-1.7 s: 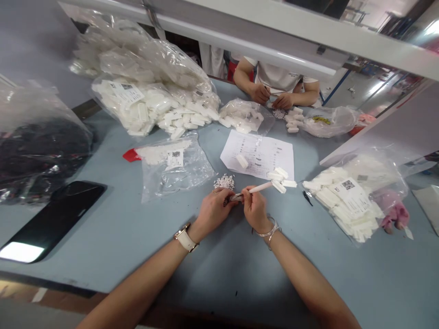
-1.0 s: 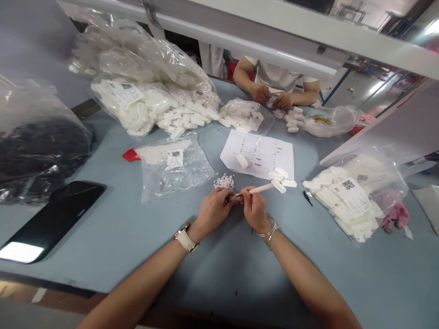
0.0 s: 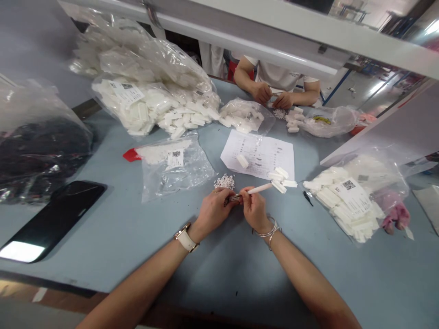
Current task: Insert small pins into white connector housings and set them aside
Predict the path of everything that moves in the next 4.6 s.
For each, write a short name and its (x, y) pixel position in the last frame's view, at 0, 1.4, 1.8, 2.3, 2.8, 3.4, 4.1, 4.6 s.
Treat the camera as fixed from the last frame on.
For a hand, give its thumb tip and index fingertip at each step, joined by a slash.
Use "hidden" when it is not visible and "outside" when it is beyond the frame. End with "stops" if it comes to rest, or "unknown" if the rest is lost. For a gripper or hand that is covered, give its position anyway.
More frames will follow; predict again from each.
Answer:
white-handled pin tool: (259, 189) (288, 184) (285, 186) (261, 201) (288, 186) (298, 181) (248, 163) (264, 192)
white connector housing: (236, 198) (239, 196) (238, 193) (236, 193) (279, 177) hidden hidden hidden
white connector housing: (242, 161) (242, 161) (242, 161) (242, 161) (242, 161) (242, 161) (242, 165) (241, 182)
left hand: (234, 199)/(233, 199) (233, 200)/(234, 197) (232, 196)/(231, 192) (231, 195)/(230, 193) (229, 192)/(229, 184) (229, 194)/(231, 188) (226, 190)/(231, 185) (233, 193)/(230, 184)
right hand: (244, 192)/(240, 196) (274, 181)/(264, 186) (274, 180)/(266, 183) (246, 191)/(251, 189) (278, 174)/(282, 176) (293, 172)/(295, 174) (241, 163)/(244, 160) (243, 186)/(244, 182)

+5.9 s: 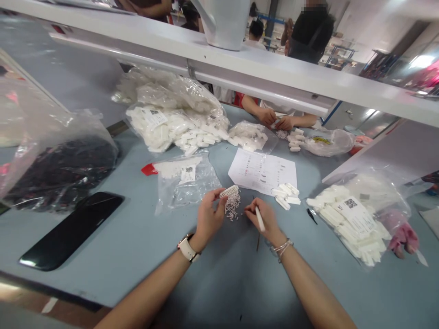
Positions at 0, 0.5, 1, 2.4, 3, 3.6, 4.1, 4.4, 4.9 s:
white-handled pin tool: (259, 218) (254, 225) (266, 222) (255, 232) (246, 232) (265, 225) (263, 227) (260, 228) (251, 234)
white connector housing: (230, 191) (232, 194) (241, 204) (238, 200) (237, 199) (242, 205) (241, 208) (239, 209) (237, 208)
left hand: (225, 196)/(224, 191) (228, 198)/(227, 193) (238, 208)/(239, 202) (234, 203)/(233, 199) (233, 203)/(231, 198) (237, 208)/(238, 202) (239, 210)/(240, 205) stops
right hand: (246, 213)/(253, 212) (244, 212)/(248, 215) (249, 204)/(261, 210) (248, 212)/(245, 218) (239, 219)/(240, 222) (252, 205)/(261, 213) (248, 206)/(258, 215) (246, 208)/(254, 218) (245, 213)/(238, 210)

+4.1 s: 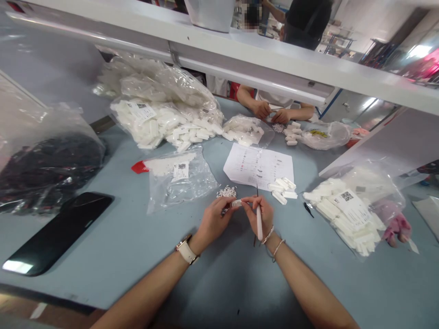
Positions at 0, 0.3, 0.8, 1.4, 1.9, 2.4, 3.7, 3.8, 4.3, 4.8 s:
white-handled pin tool: (259, 222) (257, 223) (248, 230) (244, 230) (244, 230) (247, 225) (256, 221) (255, 221) (256, 218) (260, 214)
white connector housing: (237, 204) (235, 206) (233, 204) (232, 203) (232, 205) (227, 190) (236, 201) stops
left hand: (235, 206)/(236, 201) (235, 206)/(237, 203) (234, 205)/(236, 203) (233, 204)/(234, 201) (234, 205)/(236, 205) (223, 193)/(221, 190) (234, 204)/(232, 200) stops
right hand: (244, 202)/(254, 210) (242, 204)/(251, 213) (242, 209)/(234, 206) (238, 212)/(231, 214) (239, 210)/(236, 218) (240, 208)/(238, 215) (244, 201)/(251, 208) (244, 201)/(251, 208) (243, 201)/(253, 205) (242, 202)/(254, 204)

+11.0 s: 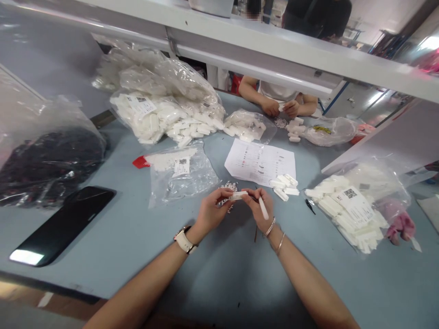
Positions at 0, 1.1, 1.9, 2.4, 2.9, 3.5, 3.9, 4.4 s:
white-handled pin tool: (263, 207) (239, 218) (255, 211) (256, 211) (253, 213) (263, 207) (264, 207) (259, 210)
white connector housing: (239, 196) (233, 188) (233, 188) (237, 195) stops
left hand: (234, 200)/(232, 198) (228, 193)/(225, 191) (229, 194)/(226, 192) (232, 200)/(231, 197) (232, 200)/(234, 201) (233, 200)/(233, 199) stops
right hand: (244, 195)/(257, 199) (238, 205)/(235, 209) (245, 197)/(255, 201) (247, 195)/(258, 200) (246, 196)/(254, 202) (244, 196)/(257, 199) (245, 194)/(258, 199) (247, 193)/(259, 200)

